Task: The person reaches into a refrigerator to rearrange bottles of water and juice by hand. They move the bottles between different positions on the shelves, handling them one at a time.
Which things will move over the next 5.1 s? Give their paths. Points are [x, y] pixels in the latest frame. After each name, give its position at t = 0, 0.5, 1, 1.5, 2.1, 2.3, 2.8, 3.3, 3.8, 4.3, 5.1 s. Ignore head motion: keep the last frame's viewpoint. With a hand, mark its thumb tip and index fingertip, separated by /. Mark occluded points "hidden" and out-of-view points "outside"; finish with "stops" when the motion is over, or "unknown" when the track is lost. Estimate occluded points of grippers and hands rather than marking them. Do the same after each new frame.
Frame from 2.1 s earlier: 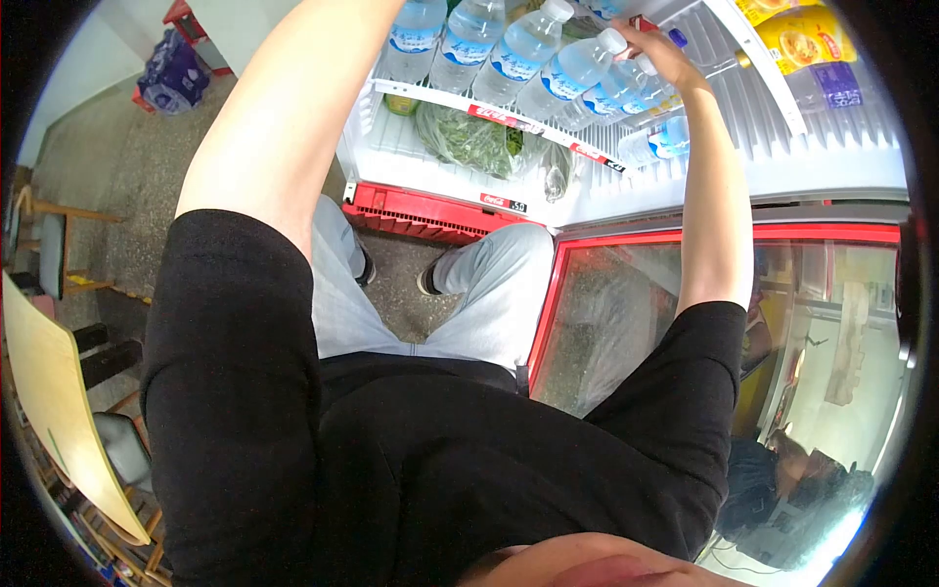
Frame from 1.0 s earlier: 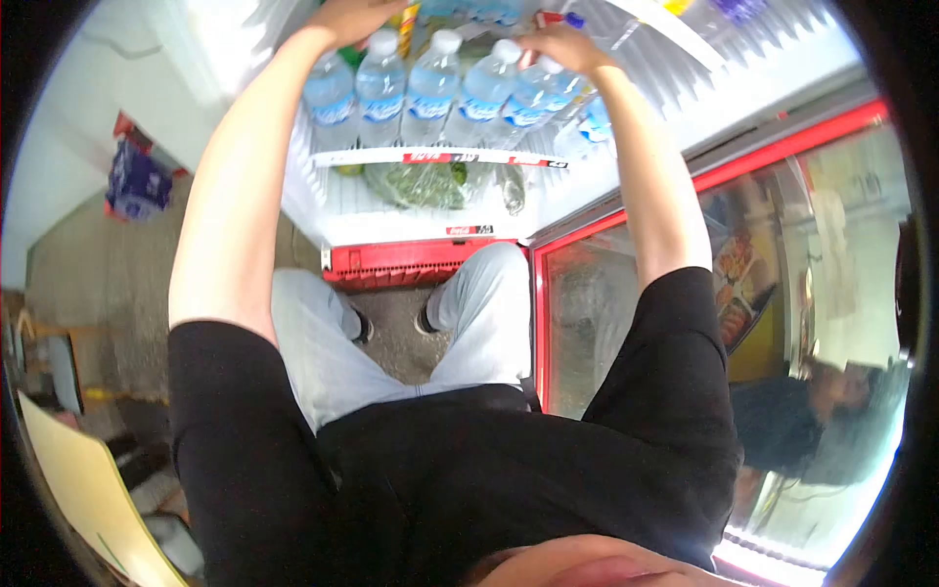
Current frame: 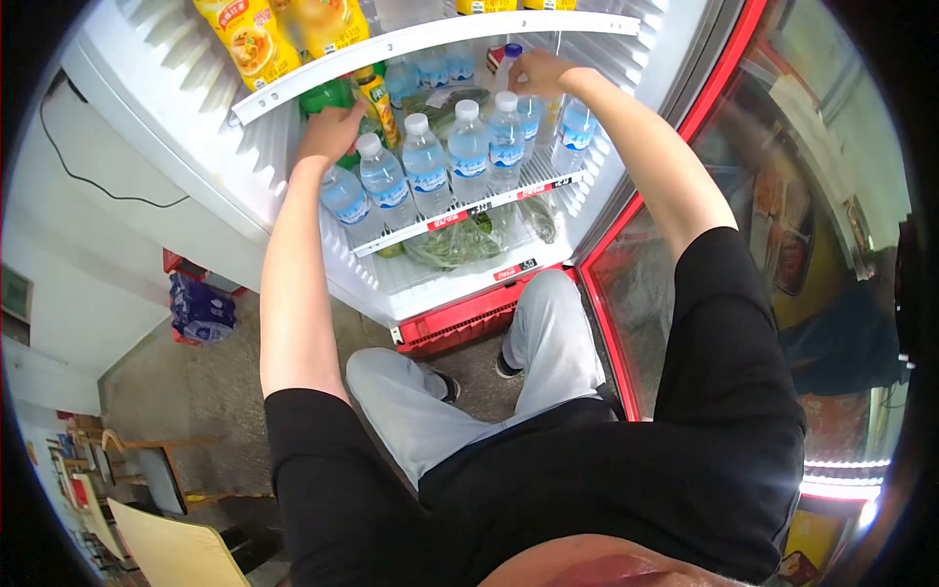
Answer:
clear water bottle with light blue label: [528, 116] [543, 133] stops
left hand: [368, 100]/[352, 136] [365, 102]/[354, 138] [371, 103]/[357, 134] [379, 119]/[364, 141] [368, 122]/[360, 139] [362, 124]/[357, 137] [361, 126]/[354, 131] [360, 131]/[351, 139] [363, 125]/[350, 131] [364, 117]/[350, 131] [357, 108]/[350, 123]
right hand: [513, 91]/[512, 86] [541, 113]/[535, 104] [490, 88]/[512, 92] [474, 85]/[506, 94] [475, 86]/[508, 97] [476, 87]/[508, 95] [481, 86]/[502, 89] [479, 85]/[500, 87] [479, 86]/[504, 92] [479, 85]/[504, 91] [482, 84]/[501, 83]

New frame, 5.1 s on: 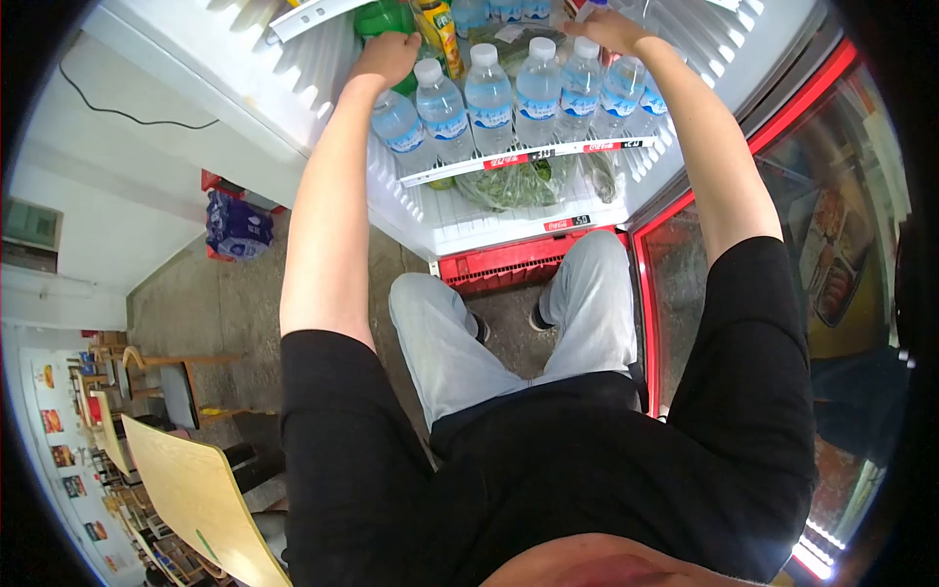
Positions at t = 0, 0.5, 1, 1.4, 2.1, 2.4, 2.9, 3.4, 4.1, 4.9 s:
left hand: [418, 33]/[409, 47] [420, 28]/[397, 40] [389, 78]/[396, 69] [385, 97]/[397, 86] [454, 78]/[422, 61] [445, 61]/[416, 57] [449, 80]/[402, 59] [443, 86]/[415, 58] [435, 85]/[414, 54] [446, 65]/[406, 55]

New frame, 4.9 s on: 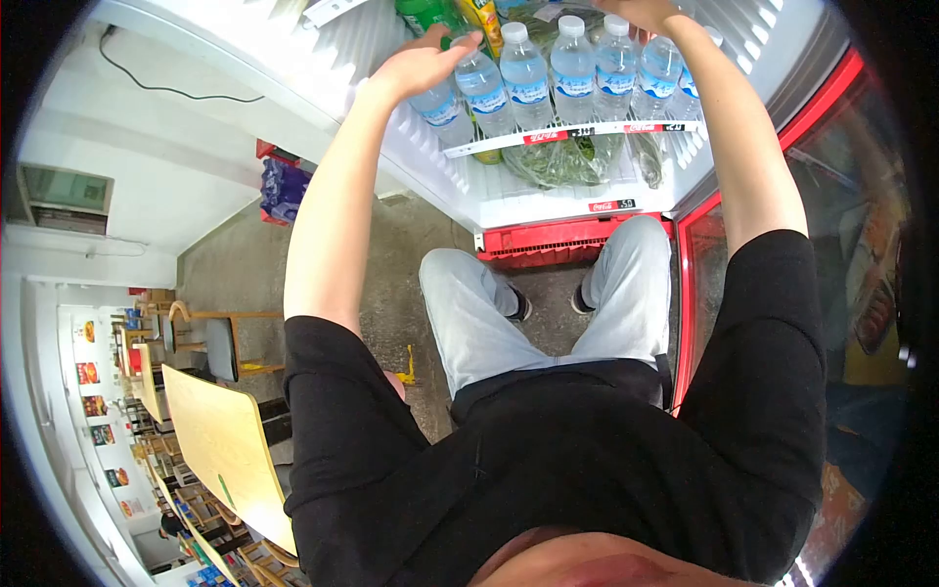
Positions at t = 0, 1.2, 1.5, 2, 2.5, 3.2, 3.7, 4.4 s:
left hand: [477, 42]/[442, 33] [478, 22]/[461, 55] [474, 25]/[456, 57] [478, 31]/[455, 49] [472, 74]/[409, 49] [476, 101]/[432, 76] [479, 104]/[435, 81] [479, 91]/[437, 70]
right hand: [593, 1]/[622, 14] outside [687, 6]/[696, 3] [699, 43]/[693, 22] [705, 45]/[704, 15] [689, 67]/[707, 28] [690, 72]/[711, 30] [695, 63]/[697, 23]

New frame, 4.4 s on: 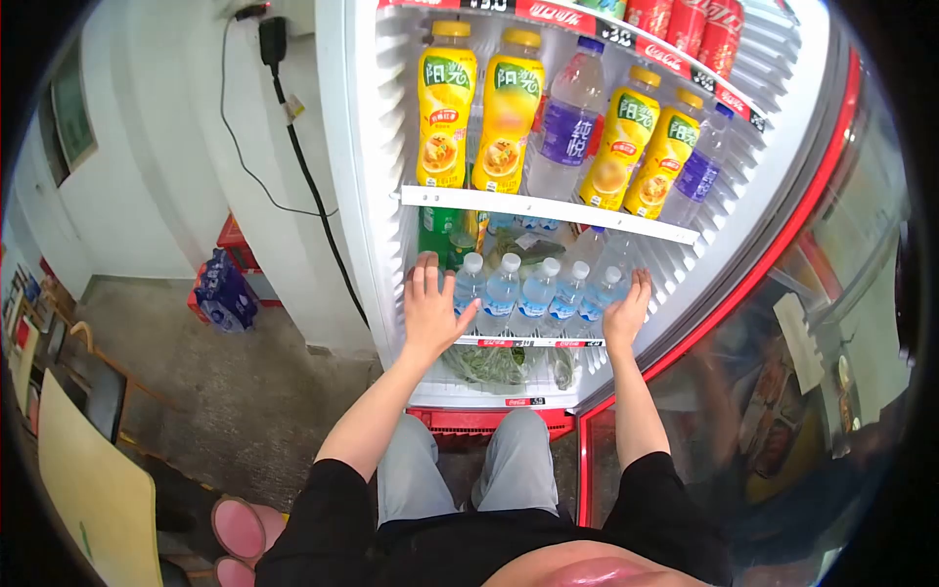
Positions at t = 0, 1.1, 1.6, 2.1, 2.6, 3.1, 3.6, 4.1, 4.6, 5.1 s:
yellow juice bottle: [445, 110] [445, 110] [445, 110] [445, 110] [445, 110] [445, 110] [445, 110] [445, 110] [462, 131] [461, 137]
yellow juice bottle: [665, 157] [665, 157] [665, 157] [665, 157] [665, 157] [665, 157] [665, 157] [665, 157] [664, 160] [641, 195]
left hand: [475, 302]/[450, 274] [483, 276]/[453, 271] [495, 284]/[455, 285] [427, 334]/[415, 342] [288, 478]/[277, 482] [364, 279]/[355, 330] [456, 202]/[440, 166] [481, 76]/[413, 26] [485, 54]/[473, 44] [486, 58]/[477, 45]
right hand: [625, 300]/[636, 271] [638, 293]/[640, 275] [632, 298]/[640, 274] [606, 402]/[600, 404] [585, 442]/[584, 451] [459, 285]/[454, 318] [599, 252]/[590, 229] [679, 158]/[705, 144] [678, 112]/[705, 117] [648, 144]/[660, 144]

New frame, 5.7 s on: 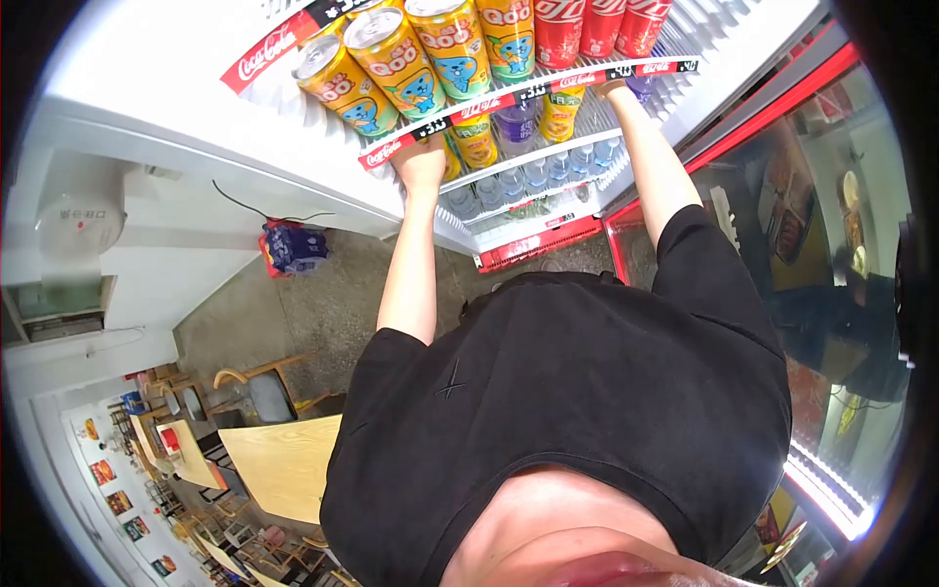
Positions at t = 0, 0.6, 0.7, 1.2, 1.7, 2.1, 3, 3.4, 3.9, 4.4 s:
yellow juice bottle: [475, 141] [475, 141] [475, 141] [475, 141] [475, 141] [475, 141] [475, 141] [475, 141] [467, 132] [499, 117]
yellow juice bottle: [560, 113] [560, 113] [560, 113] [564, 114] [579, 111] [587, 105] stops
left hand: [438, 121]/[421, 107] [441, 119]/[415, 104] [442, 119]/[418, 105] [441, 123]/[417, 105] [435, 124]/[411, 112] [434, 124]/[412, 109] [433, 125]/[411, 110] [432, 122]/[410, 108] [430, 118]/[414, 109] [437, 123]/[401, 109]
right hand: [576, 57]/[579, 40] [587, 58]/[594, 53] [587, 64]/[592, 61] [548, 93]/[575, 73] [569, 87]/[590, 65] [559, 107]/[586, 87] [491, 102]/[493, 90] [488, 102]/[504, 78] [470, 161]/[483, 115] [498, 145]/[504, 108]

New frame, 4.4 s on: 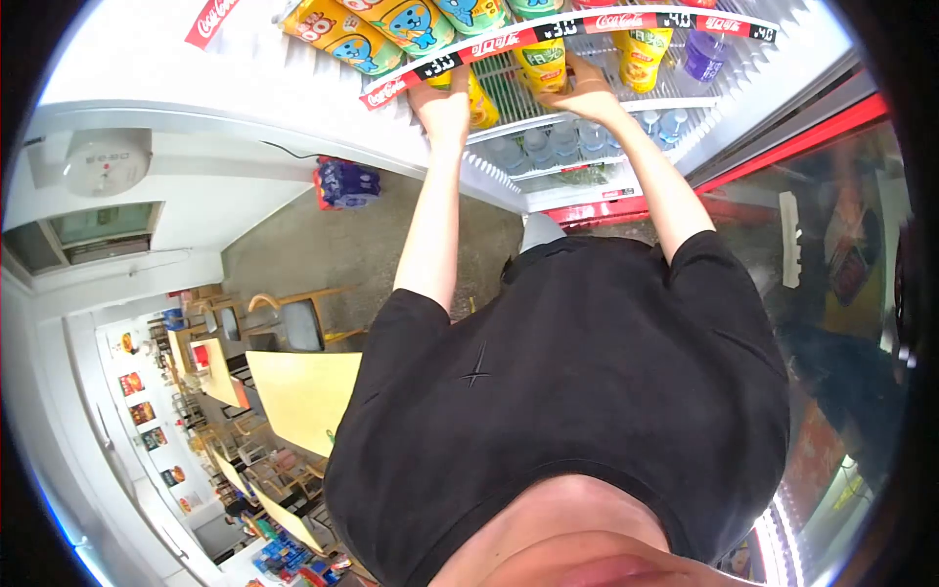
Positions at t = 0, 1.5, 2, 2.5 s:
left hand: [462, 63]/[423, 48] [498, 106]/[452, 96] [497, 109]/[457, 101] [497, 109]/[457, 102]

